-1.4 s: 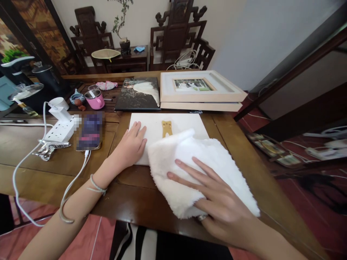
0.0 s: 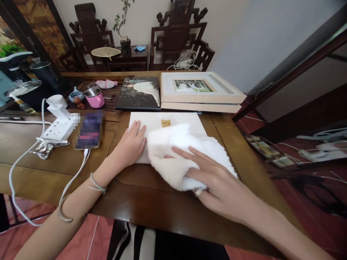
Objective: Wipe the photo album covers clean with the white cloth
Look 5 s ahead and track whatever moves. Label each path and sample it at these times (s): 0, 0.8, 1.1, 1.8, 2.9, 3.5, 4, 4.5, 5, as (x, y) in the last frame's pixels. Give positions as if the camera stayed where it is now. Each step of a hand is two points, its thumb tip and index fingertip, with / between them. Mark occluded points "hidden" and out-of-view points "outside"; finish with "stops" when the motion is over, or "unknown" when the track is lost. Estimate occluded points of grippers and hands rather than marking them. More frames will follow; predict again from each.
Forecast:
white fluffy cloth: (188, 156) (189, 151) (192, 140) (192, 143) (185, 151) (198, 157) (194, 126) (206, 173) (198, 122)
left hand: (145, 139)/(146, 128) (147, 144)/(147, 129) (147, 144)/(146, 129) (147, 143)/(147, 129) (143, 147)/(141, 132) (148, 146)/(145, 130) stops
right hand: (201, 184)/(176, 180) (200, 179)/(177, 177) (192, 163)/(173, 158) (194, 168)/(173, 165) (188, 179)/(175, 183) (200, 187)/(182, 186) (194, 146)/(181, 143) (224, 205)/(207, 211) (199, 139)/(189, 138)

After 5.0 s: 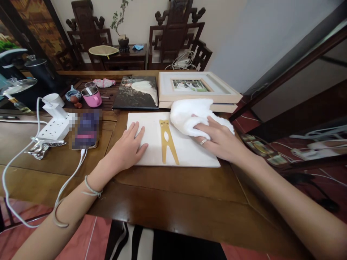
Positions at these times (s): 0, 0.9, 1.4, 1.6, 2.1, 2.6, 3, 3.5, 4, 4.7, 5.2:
white fluffy cloth: (197, 120) (200, 123) (203, 168) (193, 143) (188, 150) (189, 121) (190, 157) (183, 124) (186, 146) (191, 140) (192, 133)
left hand: (146, 145)/(144, 129) (151, 146)/(145, 129) (153, 147)/(146, 128) (152, 146)/(145, 128) (147, 148)/(146, 129) (151, 146)/(144, 128) (148, 146)/(148, 129) (151, 145)/(146, 128) (148, 146)/(146, 130) stops
right hand: (198, 137)/(188, 136) (195, 138)/(185, 135) (217, 201)/(204, 208) (198, 166)/(185, 165) (185, 178)/(167, 173) (183, 139)/(172, 133) (191, 185)/(175, 185) (177, 144)/(163, 138) (186, 173)/(168, 169) (189, 168)/(173, 165) (192, 156)/(177, 154)

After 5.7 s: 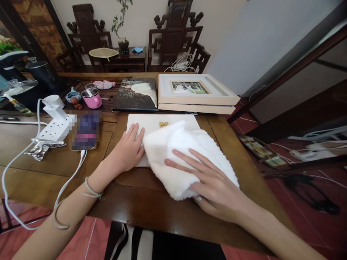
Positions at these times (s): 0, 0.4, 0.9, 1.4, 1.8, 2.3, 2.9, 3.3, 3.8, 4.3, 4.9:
white fluffy cloth: (188, 160) (193, 132) (205, 155) (203, 130) (205, 152) (201, 131) (201, 151) (202, 129) (206, 161) (198, 131) (199, 146)
right hand: (201, 189)/(186, 194) (192, 152)/(181, 151) (204, 180)/(194, 185) (196, 147)/(186, 143) (199, 176)/(188, 176) (197, 149)/(187, 146) (204, 176)/(194, 178) (199, 145)/(189, 143) (212, 189)/(204, 193) (194, 148)/(184, 146) (199, 170)/(187, 170)

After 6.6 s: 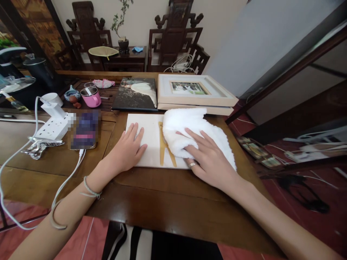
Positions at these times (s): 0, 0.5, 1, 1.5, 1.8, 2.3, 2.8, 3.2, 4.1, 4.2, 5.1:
white fluffy cloth: (196, 136) (197, 137) (191, 139) (193, 138) (194, 138) (192, 143) (194, 128) (207, 162) (206, 162) (200, 154) (200, 160)
right hand: (190, 156)/(182, 156) (189, 156)/(182, 156) (185, 159)/(177, 157) (187, 158)/(180, 157) (187, 158)/(180, 158) (189, 164)/(181, 167) (189, 147)/(179, 143) (210, 192)/(196, 195) (215, 190)/(207, 198) (211, 180)/(204, 186) (207, 186)/(199, 190)

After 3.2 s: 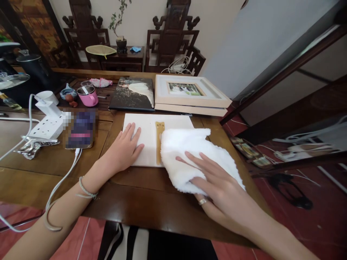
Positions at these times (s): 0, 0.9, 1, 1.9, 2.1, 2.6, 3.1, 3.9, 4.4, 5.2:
white fluffy cloth: (200, 161) (199, 161) (194, 153) (194, 159) (186, 135) (178, 153) (172, 123) (176, 135) (177, 135) (178, 137)
right hand: (202, 190)/(189, 192) (207, 188)/(199, 195) (204, 178)/(197, 184) (199, 184)/(192, 187) (186, 153)/(176, 153) (173, 179)/(159, 178) (161, 139)/(153, 133) (169, 154)/(160, 150) (160, 155)/(159, 154) (164, 155)/(158, 152)

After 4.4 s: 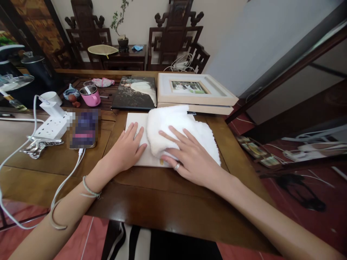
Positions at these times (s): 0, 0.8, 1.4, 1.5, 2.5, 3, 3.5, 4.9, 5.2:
white fluffy cloth: (182, 134) (183, 137) (187, 139) (187, 140) (184, 141) (184, 138) (189, 126) (191, 151) (191, 124)
right hand: (164, 155)/(162, 155) (168, 155)/(162, 152) (172, 158)/(166, 157) (172, 159)/(166, 158) (171, 161)/(165, 159) (171, 158)/(162, 155) (177, 144)/(170, 140) (191, 175)/(183, 176) (178, 137)/(173, 133)

